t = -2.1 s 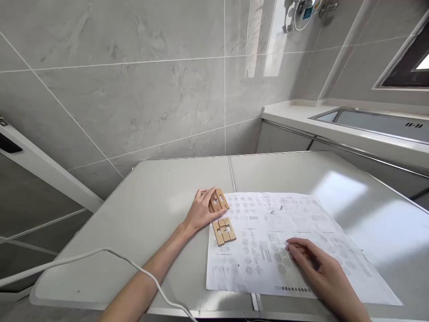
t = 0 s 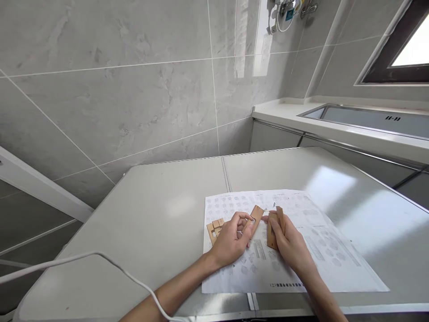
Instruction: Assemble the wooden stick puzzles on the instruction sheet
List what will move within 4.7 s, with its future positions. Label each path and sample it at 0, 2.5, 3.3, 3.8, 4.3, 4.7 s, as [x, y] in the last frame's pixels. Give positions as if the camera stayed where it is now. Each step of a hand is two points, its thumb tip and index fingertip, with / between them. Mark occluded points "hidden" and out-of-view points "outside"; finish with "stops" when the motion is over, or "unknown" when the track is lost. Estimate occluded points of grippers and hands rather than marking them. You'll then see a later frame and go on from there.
dark flat slotted wooden stick: [254, 222] [259, 234] [260, 236] [254, 228] stops
dark flat slotted wooden stick: [281, 220] hidden [274, 224] [269, 222] [265, 219] [262, 219]
left hand: [254, 223]/[253, 223] [256, 234]/[256, 231] [258, 236]/[257, 232] [251, 224]/[249, 222] [250, 223]/[254, 222] [250, 223]/[253, 224]

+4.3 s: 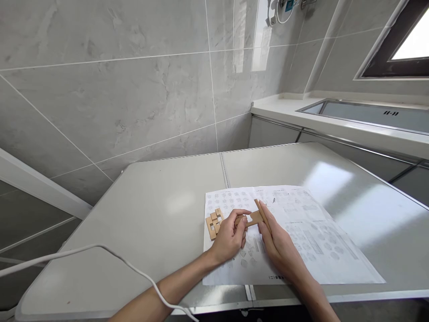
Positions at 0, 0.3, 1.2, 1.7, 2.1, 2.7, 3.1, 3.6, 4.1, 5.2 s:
dark flat slotted wooden stick: [251, 221] [250, 222] [244, 222] [251, 216] [253, 218] [257, 225] [257, 230] [260, 233] [258, 229] [263, 234]
dark flat slotted wooden stick: [265, 221] [265, 221] [265, 221] [265, 221] [277, 239] [289, 224] [280, 226] [276, 230] [269, 229] [272, 239]
dark flat slotted wooden stick: [262, 214] [260, 214] [253, 217] [255, 216] [256, 217] [264, 224] [268, 229] [269, 233] [267, 232] [272, 232]
left hand: [248, 218]/[252, 217] [247, 218]/[250, 218] [250, 220]/[249, 216] [246, 217]/[247, 221] [247, 218]/[247, 224] [254, 227]/[256, 230] [258, 232]/[260, 233] [262, 236]/[261, 238] [259, 232]/[260, 235] [261, 232]/[261, 240]
right hand: [261, 224]/[257, 201] [260, 225]/[255, 202] [255, 227]/[249, 205] [269, 230]/[274, 211] [267, 232]/[273, 233] [294, 224]/[290, 217] [287, 229]/[286, 220] [283, 229]/[284, 219] [271, 238]/[275, 217] [268, 245]/[267, 222]

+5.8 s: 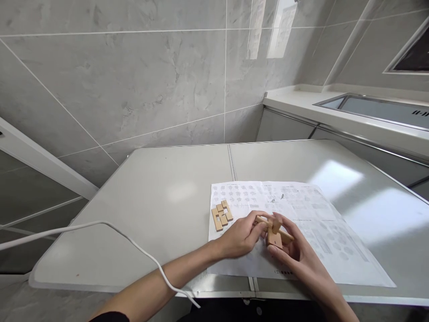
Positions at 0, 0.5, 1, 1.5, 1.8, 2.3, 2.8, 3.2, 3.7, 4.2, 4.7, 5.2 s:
dark flat slotted wooden stick: [275, 232] [275, 227] [317, 194] [317, 186] stops
dark flat slotted wooden stick: [274, 235] [273, 229] [315, 196] [316, 185] [315, 184] stops
dark flat slotted wooden stick: [276, 226] [275, 220] [319, 190] [315, 187] stops
light notched wooden block: [217, 219] [217, 219] [217, 219] [217, 219] [217, 219] [217, 219] [217, 213] [217, 209] [237, 190] [252, 178] stops
light notched wooden block: [222, 215] [222, 215] [222, 215] [222, 215] [222, 215] [222, 215] [221, 210] [221, 207] [241, 189] [256, 180] [254, 180] [256, 185]
light notched wooden block: [227, 210] [227, 210] [227, 210] [227, 210] [227, 210] [227, 210] [227, 206] [227, 203] [247, 186] [262, 175] stops
left hand: [266, 225]/[272, 219] [266, 240]/[268, 208] [263, 239]/[271, 215] [262, 234]/[269, 216] [262, 236]/[270, 218] [263, 237]/[275, 224] [246, 219]/[248, 205] [230, 220]/[223, 193] [251, 203]/[246, 178] [265, 193]/[263, 167] [260, 196]/[254, 171] [260, 195]/[254, 176]
right hand: [270, 240]/[273, 215] [267, 238]/[275, 208] [299, 197]/[319, 185] [302, 187]/[321, 177] [301, 188]/[320, 177] [292, 194]/[300, 179] [259, 200]/[251, 197] [259, 195]/[252, 195] [261, 187]/[256, 189] [267, 172]/[264, 176] [268, 179]/[264, 175] [263, 190]/[257, 173]

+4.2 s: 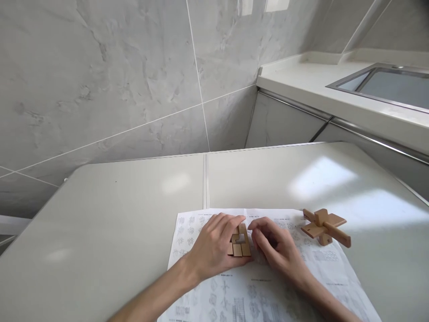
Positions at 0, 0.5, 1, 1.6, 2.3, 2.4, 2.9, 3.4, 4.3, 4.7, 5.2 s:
light notched wooden block: [230, 246] [226, 240] [227, 241] [226, 240] [232, 239] [231, 237] [234, 242] [236, 243] [235, 248] [235, 248] [231, 239]
light notched wooden block: [245, 241] [243, 239] [245, 241] [263, 222] [251, 237] [247, 235] [237, 241] [236, 238] [236, 239] [236, 239] [231, 231]
left hand: [251, 259]/[248, 222] [243, 267]/[234, 224] [242, 271]/[235, 228] [245, 274]/[235, 229] [248, 269]/[237, 223] [249, 265]/[236, 221] [248, 275]/[239, 227] [247, 274]/[241, 228] [243, 278]/[241, 234] [244, 278]/[242, 235] [243, 266]/[235, 226]
right hand: [255, 230]/[250, 235] [256, 239]/[249, 234] [247, 255]/[239, 228] [261, 231]/[262, 209] [251, 240]/[247, 238] [250, 237]/[243, 237] [247, 246]/[243, 238] [249, 244]/[242, 236] [248, 245]/[243, 240] [248, 246]/[243, 240] [247, 241]/[246, 229]

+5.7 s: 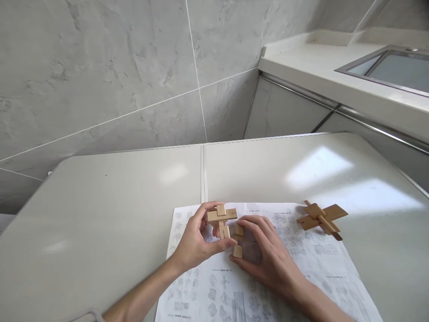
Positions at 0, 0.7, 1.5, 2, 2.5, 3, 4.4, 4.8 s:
light notched wooden block: [223, 223] [223, 222] [231, 233] [234, 239] [236, 243] [236, 244] [233, 249] [236, 252]
light notched wooden block: [239, 241] [251, 235] [243, 238] [242, 239] [242, 242] [242, 244] [241, 247] [244, 255]
light notched wooden block: [222, 216] [222, 215] [228, 226] [232, 231] [234, 234] [234, 236] [229, 239] [234, 244]
left hand: [237, 242]/[223, 208] [238, 241]/[223, 207] [247, 260]/[234, 217] [248, 269]/[240, 223] [250, 274]/[244, 227] [251, 273]/[243, 232] [248, 288]/[238, 233] [250, 294]/[244, 238]
right hand: [238, 251]/[237, 225] [255, 236]/[247, 235] [249, 239]/[247, 235] [245, 246]/[247, 241] [247, 249]/[248, 247] [249, 251]/[247, 247] [248, 253]/[241, 238] [248, 252]/[242, 252]

